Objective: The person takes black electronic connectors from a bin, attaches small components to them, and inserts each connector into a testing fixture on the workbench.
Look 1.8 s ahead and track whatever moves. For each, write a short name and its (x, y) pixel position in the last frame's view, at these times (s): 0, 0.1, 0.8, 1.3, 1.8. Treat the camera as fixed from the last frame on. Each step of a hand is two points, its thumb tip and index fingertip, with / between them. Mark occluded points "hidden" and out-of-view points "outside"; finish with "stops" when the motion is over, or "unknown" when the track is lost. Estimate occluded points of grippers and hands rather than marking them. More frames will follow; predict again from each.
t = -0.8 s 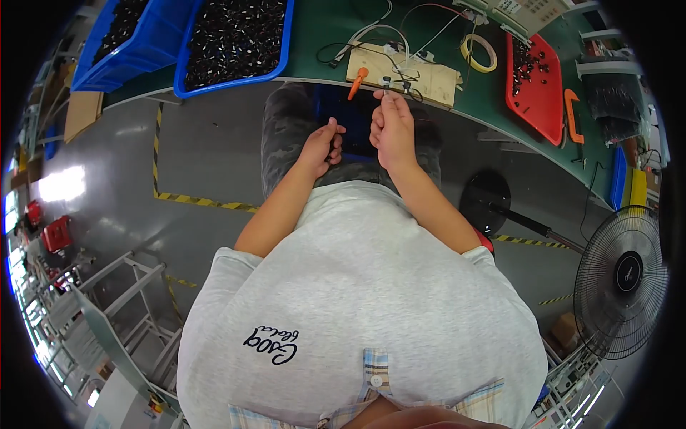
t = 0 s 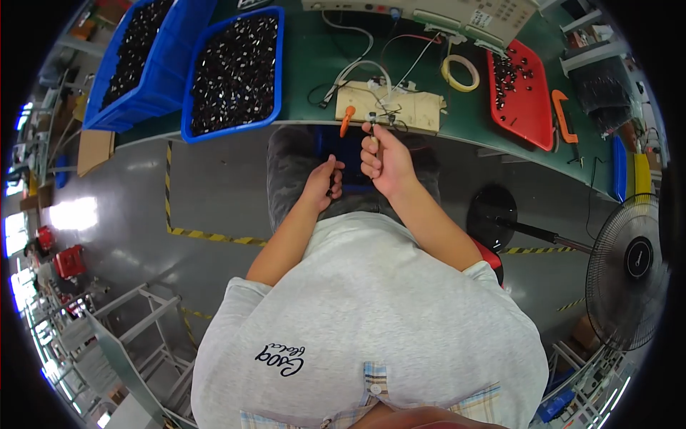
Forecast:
right hand: (378, 127)/(366, 129) (378, 127)/(367, 130) (331, 183)/(333, 179) (348, 170)/(352, 168) (350, 169)/(348, 150)

